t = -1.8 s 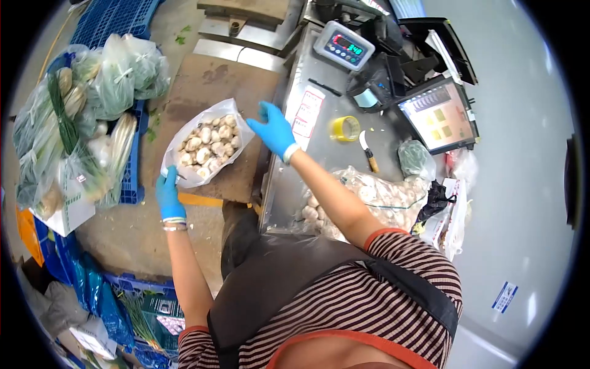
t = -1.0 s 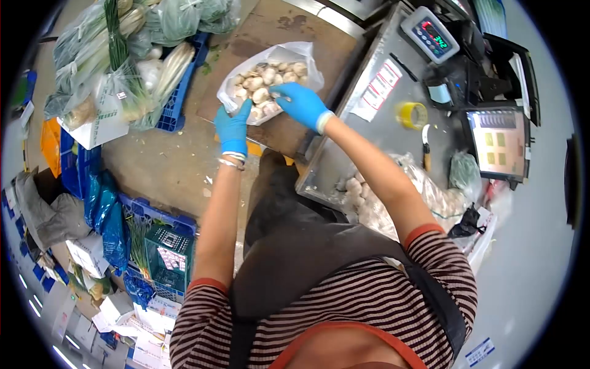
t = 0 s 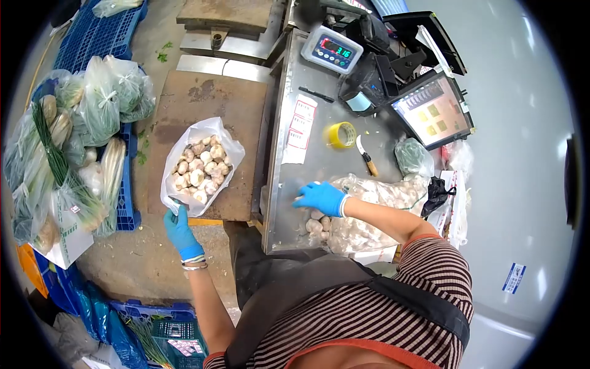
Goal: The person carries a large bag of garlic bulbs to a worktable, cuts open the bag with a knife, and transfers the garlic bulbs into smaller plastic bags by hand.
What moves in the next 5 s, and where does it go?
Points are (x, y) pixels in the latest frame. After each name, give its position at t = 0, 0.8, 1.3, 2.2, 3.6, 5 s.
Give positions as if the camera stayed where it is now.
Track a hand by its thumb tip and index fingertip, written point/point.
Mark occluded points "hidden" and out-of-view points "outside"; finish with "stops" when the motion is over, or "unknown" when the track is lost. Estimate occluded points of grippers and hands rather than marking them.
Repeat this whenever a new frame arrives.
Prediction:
red and white sticker label: (297, 139) (297, 139) (297, 139) (297, 139) (297, 139) (302, 158)
strip of red and white labels: (300, 129) (300, 129) (300, 129) (300, 129) (300, 129) (303, 148)
left hand: (181, 207)/(177, 204) (194, 206)/(188, 188) (192, 210)/(184, 187) (202, 197)/(204, 206) (212, 206)/(204, 192) (301, 160)/(300, 152)
right hand: (311, 204)/(298, 204) (188, 147)/(186, 124) (220, 185)/(210, 185) (199, 146)/(199, 146) (241, 162)/(236, 147) (310, 151)/(310, 148)

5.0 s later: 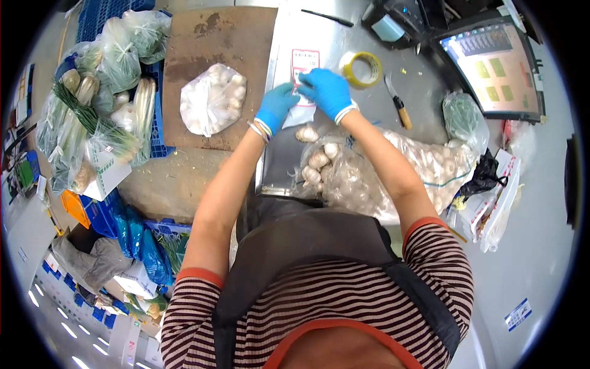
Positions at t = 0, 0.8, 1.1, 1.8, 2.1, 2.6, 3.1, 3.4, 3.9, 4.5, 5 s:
white plastic bag full of garlic: (213, 100) (204, 105) (228, 99) (229, 103) (211, 112) (141, 121) (128, 108) (136, 109) stops
small translucent plastic bag: hidden hidden hidden hidden hidden hidden hidden hidden (318, 188) (315, 192) (277, 237)
red and white sticker label: (302, 93) (300, 50) (176, 65) (176, 91) (176, 100) (118, 117) hidden hidden hidden hidden hidden
left hand: (297, 97)/(298, 87) (220, 103)/(191, 95) (202, 135)/(203, 136) (196, 142)/(198, 141) (147, 143)/(152, 141) (97, 122)/(103, 119) (124, 126)/(130, 127) (138, 133)/(145, 133) (268, 159)/(265, 145) (279, 172)/(256, 159) (273, 219)/(264, 200)
right hand: (301, 87)/(305, 83) (299, 66)/(299, 58) (172, 73)/(165, 67) (185, 100)/(180, 83) (190, 93)/(195, 72) (147, 132)/(151, 118) (147, 167)/(155, 157) (189, 197)/(193, 188) (301, 198)/(295, 197) (308, 201)/(310, 199) (262, 249)/(265, 250)

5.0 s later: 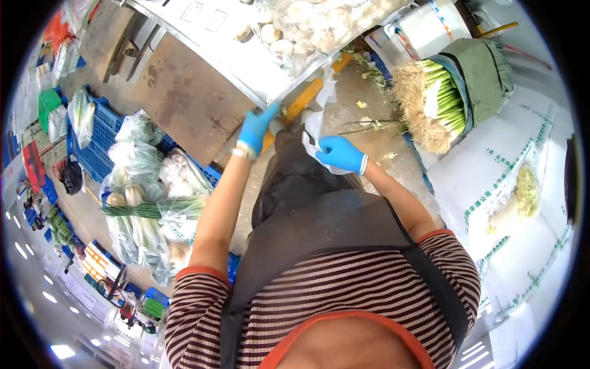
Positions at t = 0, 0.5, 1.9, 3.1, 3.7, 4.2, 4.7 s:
small translucent plastic bag: (320, 129) (238, 155) (170, 98) (207, 14) (193, 4) stops
garlic bulb: outside outside hidden (195, 2) (189, 1) (189, 1) hidden
garlic bulb: (242, 32) (242, 32) outside (191, 13) (191, 13) (191, 13) hidden
garlic bulb: hidden hidden (278, 47) (278, 47) (257, 37) (231, 26) (189, 11)
garlic bulb: hidden hidden (275, 31) (275, 31) (267, 31) (223, 9) (203, 3)
left hand: (279, 105)/(270, 106) (243, 155)/(244, 155) (171, 115)/(171, 113) (183, 41)/(183, 36) (186, 17)/(158, 28) (184, 30)/(183, 32) (182, 35)/(179, 37)
right hand: (317, 156)/(326, 157) (253, 163)/(265, 166) outside outside (257, 38)/(254, 20) (203, 14)/(210, 5) (238, 0)/outside

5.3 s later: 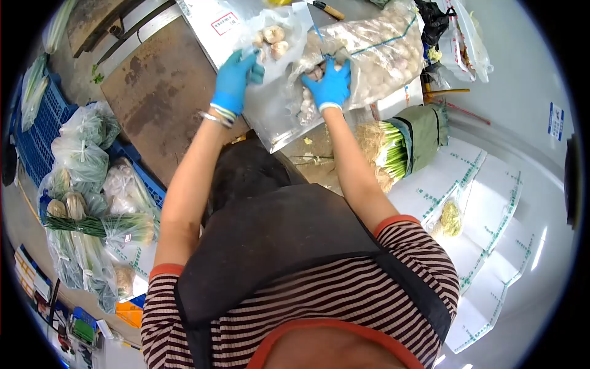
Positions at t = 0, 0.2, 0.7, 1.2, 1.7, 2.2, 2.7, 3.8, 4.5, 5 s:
small translucent plastic bag: (272, 42) (277, 34) (262, 44) (262, 44) (263, 46) (262, 46) (261, 45) (257, 48) stops
garlic bulb: hidden hidden (297, 102) (297, 102) (298, 87) hidden hidden hidden hidden hidden
garlic bulb: hidden hidden hidden hidden hidden hidden hidden (303, 116) (311, 81) hidden
left hand: (254, 55)/(259, 53) (253, 20)/(260, 13) (231, 60)/(236, 52) (247, 63)/(251, 51) (232, 62)/(235, 50) (235, 62)/(240, 50) (232, 62)/(237, 50) (238, 69)/(240, 55) (231, 70)/(236, 57) (227, 67)/(231, 52)
right hand: (310, 77)/(332, 58) (296, 89)/(312, 67) (299, 81)/(310, 67) (271, 42)/(280, 26) (295, 99)/(293, 77) (297, 79)/(294, 68) (272, 94)/(275, 74) (280, 59)/(282, 44) (306, 91)/(314, 77) (304, 72)/(309, 61)

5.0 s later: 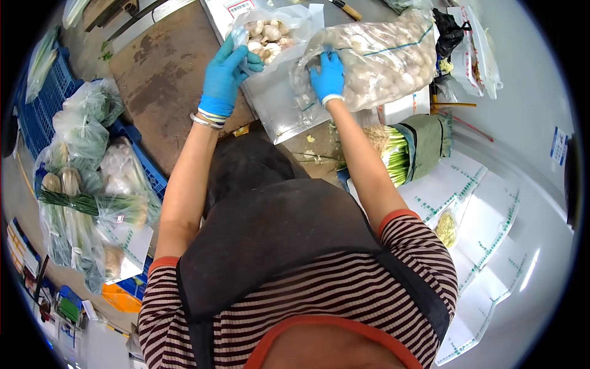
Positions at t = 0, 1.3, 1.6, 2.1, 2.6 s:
small translucent plastic bag: (275, 36) (194, 75) (171, 111) (174, 107) (180, 99)
left hand: (243, 49)/(248, 35) (98, 124)/(119, 81) (137, 134)/(135, 119) (152, 133)/(141, 129) (166, 115)/(144, 114)
right hand: (317, 66)/(324, 55) (269, 5)/(262, 12) (192, 71)/(195, 75) (267, 65)/(269, 57) (330, 61)/(337, 51)

